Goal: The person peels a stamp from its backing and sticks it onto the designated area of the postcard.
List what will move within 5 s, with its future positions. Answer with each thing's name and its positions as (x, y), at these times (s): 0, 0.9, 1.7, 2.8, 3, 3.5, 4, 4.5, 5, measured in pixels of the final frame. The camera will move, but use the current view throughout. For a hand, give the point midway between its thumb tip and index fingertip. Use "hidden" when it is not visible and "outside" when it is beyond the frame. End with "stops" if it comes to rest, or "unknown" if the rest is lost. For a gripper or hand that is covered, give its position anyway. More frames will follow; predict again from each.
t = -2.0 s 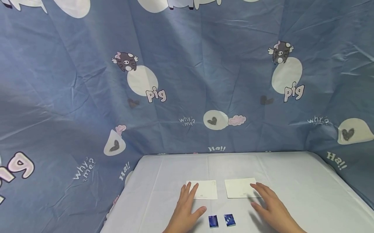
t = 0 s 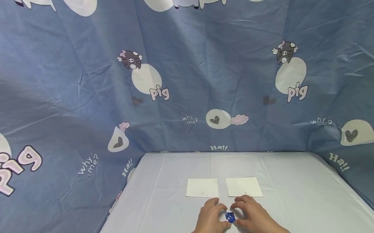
blue stamp with white pattern: (230, 217) (230, 217) (232, 214) (231, 200) (229, 197) (226, 195) (224, 196) (222, 194) (221, 195)
left hand: (226, 218) (223, 216) (224, 213) (223, 198) (221, 195) (217, 192) stops
right hand: (229, 216) (228, 217) (230, 211) (229, 198) (227, 196) (223, 194) (221, 194) (219, 193) (218, 195)

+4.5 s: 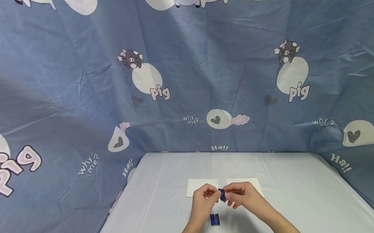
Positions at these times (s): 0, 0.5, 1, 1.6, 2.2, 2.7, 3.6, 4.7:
right hand: (220, 193) (219, 196) (218, 195) (219, 194) (220, 193) (220, 193) (222, 192) (226, 188)

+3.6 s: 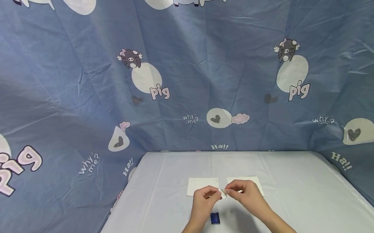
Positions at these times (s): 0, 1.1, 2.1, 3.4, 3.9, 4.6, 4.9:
right hand: (222, 191) (225, 187) (231, 191) (224, 190) (219, 193) stops

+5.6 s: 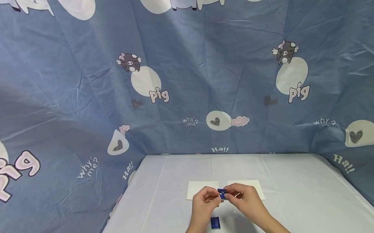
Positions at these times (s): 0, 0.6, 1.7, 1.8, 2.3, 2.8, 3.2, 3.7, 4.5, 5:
blue stamp with white pattern: (222, 194) (224, 192) (236, 181) (238, 180) (243, 178) (248, 177) (251, 178) (253, 181) stops
left hand: (216, 195) (217, 193) (229, 180) (230, 179) (236, 176) (241, 176) (244, 178) (245, 182) (245, 185) (245, 186)
right hand: (219, 193) (223, 191) (235, 180) (236, 179) (242, 177) (247, 177) (251, 178) (253, 182) stops

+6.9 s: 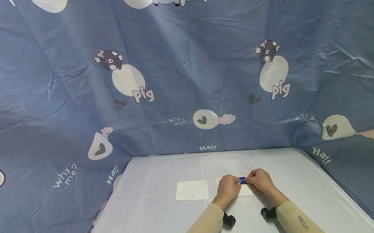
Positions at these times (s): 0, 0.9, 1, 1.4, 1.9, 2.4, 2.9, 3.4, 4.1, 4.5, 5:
left hand: (236, 183) (237, 187) (237, 187) (237, 188) (236, 186) (231, 180) (214, 180) (200, 194) (197, 213) (198, 219) (198, 222)
right hand: (243, 181) (242, 180) (241, 180) (242, 179) (243, 182) (243, 183) (236, 182) (221, 193) (203, 215) (200, 222) (201, 224)

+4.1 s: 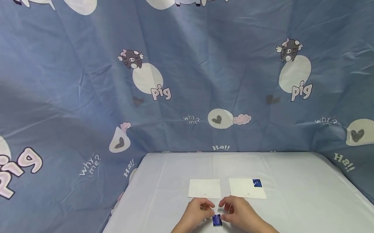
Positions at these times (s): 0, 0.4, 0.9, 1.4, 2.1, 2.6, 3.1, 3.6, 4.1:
dark blue stamp: (217, 220) (217, 220) (217, 221) (217, 220) (216, 218) (217, 211) (215, 206) stops
left hand: (210, 211) (211, 216) (211, 219) (212, 221) (211, 217) (211, 209) (209, 203) (211, 204) (212, 204)
right hand: (216, 213) (213, 219) (214, 222) (215, 221) (214, 220) (215, 210) (214, 204) stops

